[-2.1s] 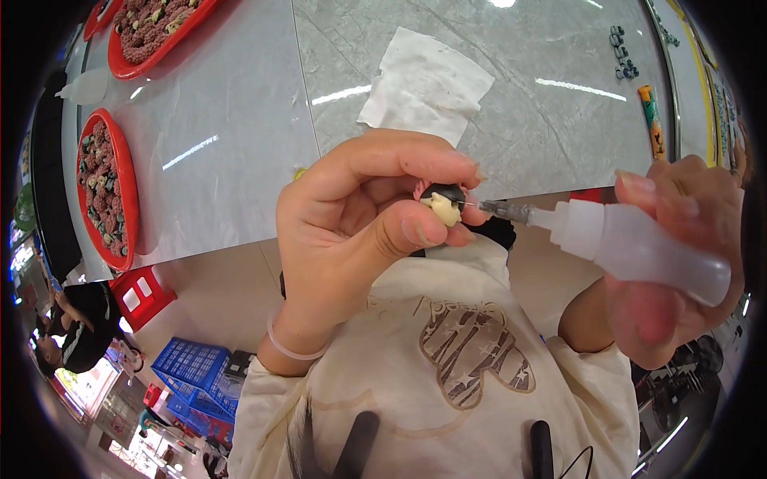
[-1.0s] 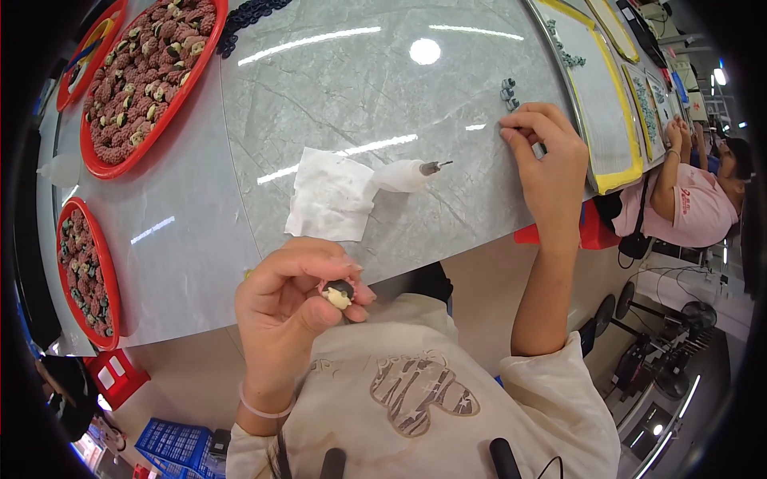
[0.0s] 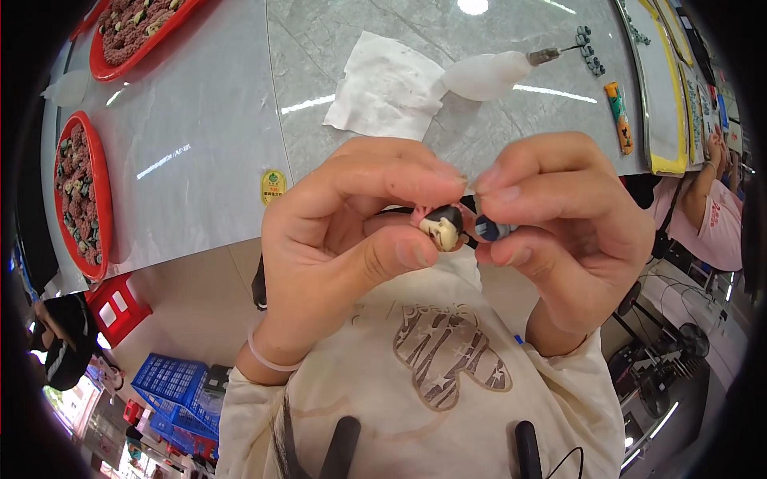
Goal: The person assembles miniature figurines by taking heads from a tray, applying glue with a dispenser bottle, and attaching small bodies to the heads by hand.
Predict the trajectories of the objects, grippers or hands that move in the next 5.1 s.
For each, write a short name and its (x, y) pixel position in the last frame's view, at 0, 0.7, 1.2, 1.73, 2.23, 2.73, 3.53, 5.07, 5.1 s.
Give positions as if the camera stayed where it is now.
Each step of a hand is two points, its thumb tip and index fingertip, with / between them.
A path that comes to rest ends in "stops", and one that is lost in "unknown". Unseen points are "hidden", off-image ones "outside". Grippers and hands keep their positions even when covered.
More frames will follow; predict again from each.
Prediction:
translucent glue bottle with needle tip: (491, 74) (491, 74) (491, 74) (491, 74) (491, 74) (546, 85) (587, 159) (485, 64) (485, 64)
pink-haired figurine head: (440, 226) (447, 236) (109, 142) hidden hidden hidden hidden hidden hidden
pink-haired figurine head: hidden hidden hidden hidden hidden (289, 117) (398, 191) (403, 203) (404, 203)
small blue-grey figurine body: (491, 229) (473, 237) (123, 132) hidden hidden hidden hidden hidden hidden
left hand: (450, 267)/(431, 173) (452, 284)/(422, 214) (132, 137)/(114, 102) unknown
right hand: (493, 258)/(513, 208) (456, 247)/(508, 233) (520, 290)/(511, 191) (574, 178)/(562, 146) (592, 137)/(587, 107) (554, 111)/(546, 67) (669, 197)/(594, 93) (601, 78)/(612, 66) (603, 78)/(614, 65)

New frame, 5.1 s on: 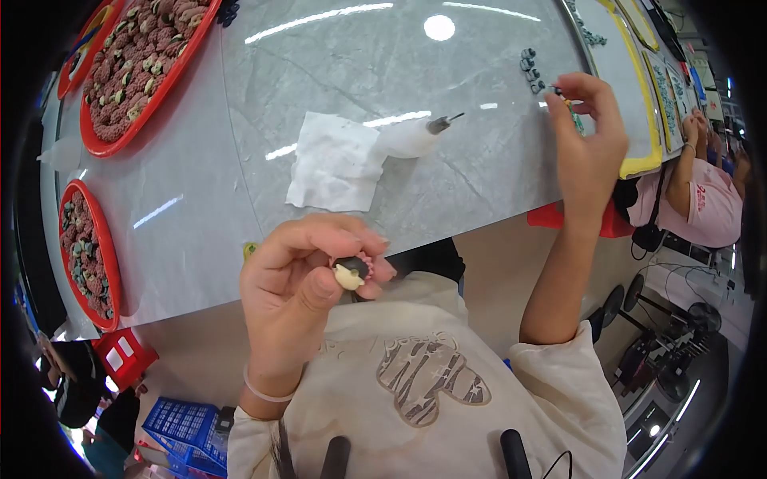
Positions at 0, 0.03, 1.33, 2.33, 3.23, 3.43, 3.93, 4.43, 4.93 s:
translucent glue bottle with needle tip: (410, 138) (410, 138) (410, 138) (410, 138) (367, 142) (368, 145) (452, 164) (447, 195) (433, 259)
pink-haired figurine head: hidden hidden hidden hidden hidden (147, 168) (272, 224) (303, 245) (306, 248)
small blue-grey figurine body: (558, 92) (562, 94) (386, 273) hidden hidden hidden hidden hidden hidden
left hand: (326, 277)/(345, 233) (331, 278)/(347, 232) (366, 320)/(346, 253) (114, 89)/(111, 86) (103, 109)/(104, 91) (143, 178)/(146, 147) (264, 235)/(277, 190) (294, 271)/(303, 207) (293, 271)/(312, 209)
right hand: (553, 100)/(564, 84) (555, 101)/(565, 84) (383, 277)/(399, 270) (445, 202)/(437, 179) (416, 149)/(412, 116) (378, 159)/(379, 113) (477, 197)/(472, 110) (533, 213)/(478, 126) (504, 335)/(511, 165)

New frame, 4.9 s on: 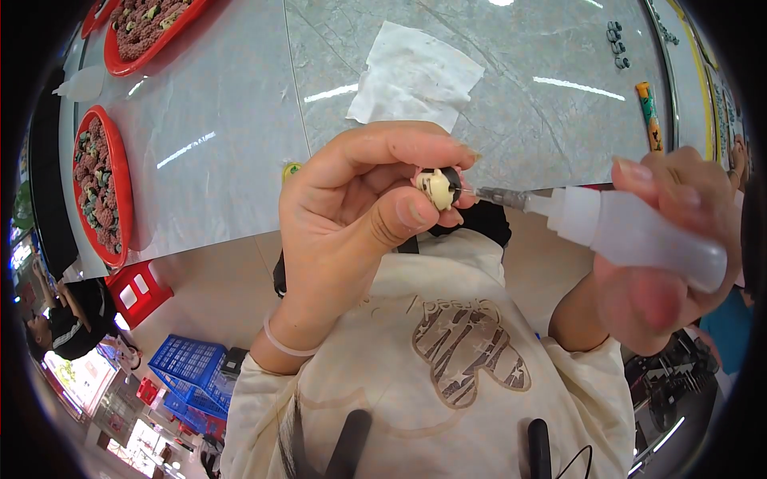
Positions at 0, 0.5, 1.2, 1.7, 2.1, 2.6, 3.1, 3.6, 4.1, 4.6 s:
translucent glue bottle with needle tip: (633, 234) (672, 173) (542, 83) stops
pink-haired figurine head: (437, 188) (432, 178) (459, 208) (462, 199) (465, 222) (472, 255) (488, 260) (483, 248) (471, 230) hidden
small blue-grey figurine body: hidden hidden (623, 63) (628, 148) (540, 226) (509, 256) (518, 260) (517, 255) (508, 232) hidden
left hand: (433, 218)/(438, 139) (424, 194)/(432, 134) (456, 226)/(461, 177) (465, 220)/(476, 166) (459, 252)/(448, 167) (469, 315)/(448, 223) (475, 297)/(449, 229) (472, 304)/(452, 217) (471, 272)/(455, 204) (85, 171)/(79, 158)
right hand: (662, 329)/(671, 152) (720, 214)/(695, 123) (622, 72)/(635, 58) (642, 160)/(644, 130) (562, 252)/(566, 201) (496, 270)/(547, 247) (494, 302)/(549, 244) (485, 309)/(543, 223) (488, 273)/(535, 227) (580, 253)/(555, 155)

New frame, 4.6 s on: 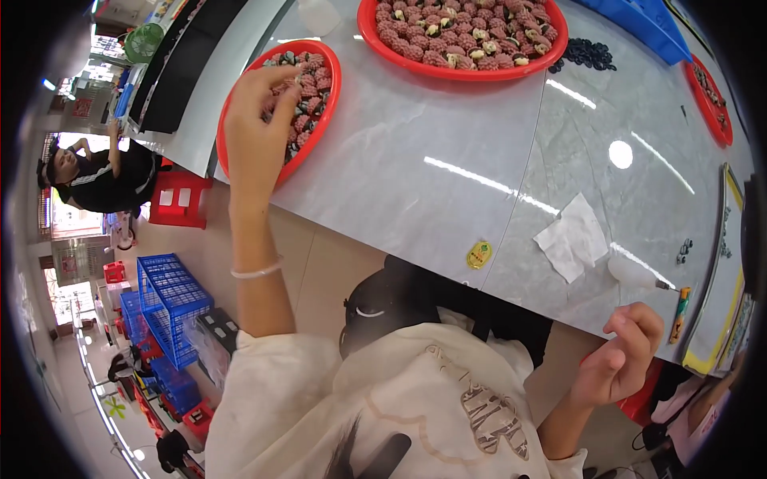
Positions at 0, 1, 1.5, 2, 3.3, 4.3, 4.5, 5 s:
translucent glue bottle with needle tip: (633, 272) (633, 272) (630, 273) (652, 301) (645, 351) (621, 258) stops
pink-haired figurine head: hidden hidden hidden (556, 263) (567, 312) (557, 305) (568, 307) (568, 324)
small blue-grey figurine body: hidden hidden hidden hidden hidden (672, 274) (646, 307) (585, 337)
left hand: (296, 89)/(296, 72) (457, 12)/(436, 3) (463, 14)/(450, 0) (560, 281)/(567, 255) (568, 317)/(569, 291) (555, 307)/(561, 286) (564, 307)/(571, 288) (563, 331)/(572, 299)
right hand: (614, 364)/(621, 315) (665, 317)/(664, 301) (648, 287)/(659, 266) (658, 321)/(665, 279) (622, 411)/(661, 353) (669, 281)/(677, 273) (651, 315)/(658, 300) (585, 346)/(607, 332)

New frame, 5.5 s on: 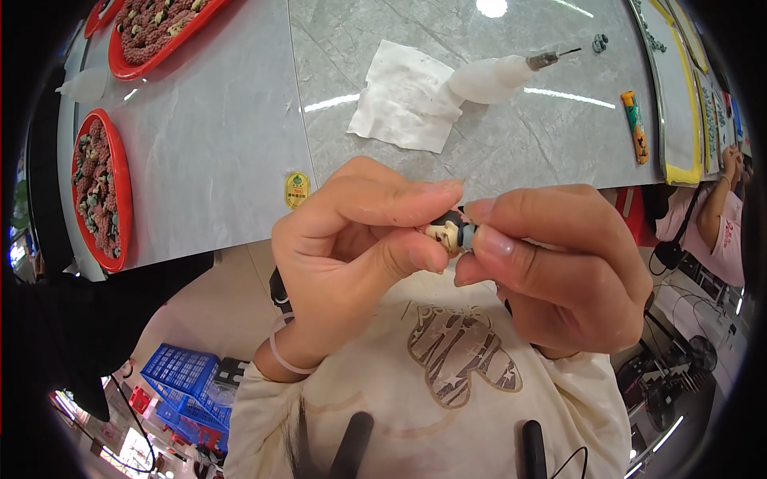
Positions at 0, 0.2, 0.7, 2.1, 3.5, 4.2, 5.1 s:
translucent glue bottle with needle tip: (493, 79) (493, 79) (493, 79) (493, 79) (632, 158) (614, 231) (506, 64)
pink-haired figurine head: (445, 234) (436, 222) (402, 211) hidden hidden hidden hidden
small blue-grey figurine body: (469, 236) (458, 225) (419, 235) hidden hidden hidden hidden
left hand: (447, 276)/(427, 201) (437, 246)/(428, 184) (442, 292)/(402, 169) unknown
right hand: (474, 239)/(501, 235) (461, 234)/(485, 225) (469, 264)/(486, 229) (506, 202)/(506, 194) (647, 269)/(636, 125) (582, 325)/(630, 191) (604, 56)/(606, 44)

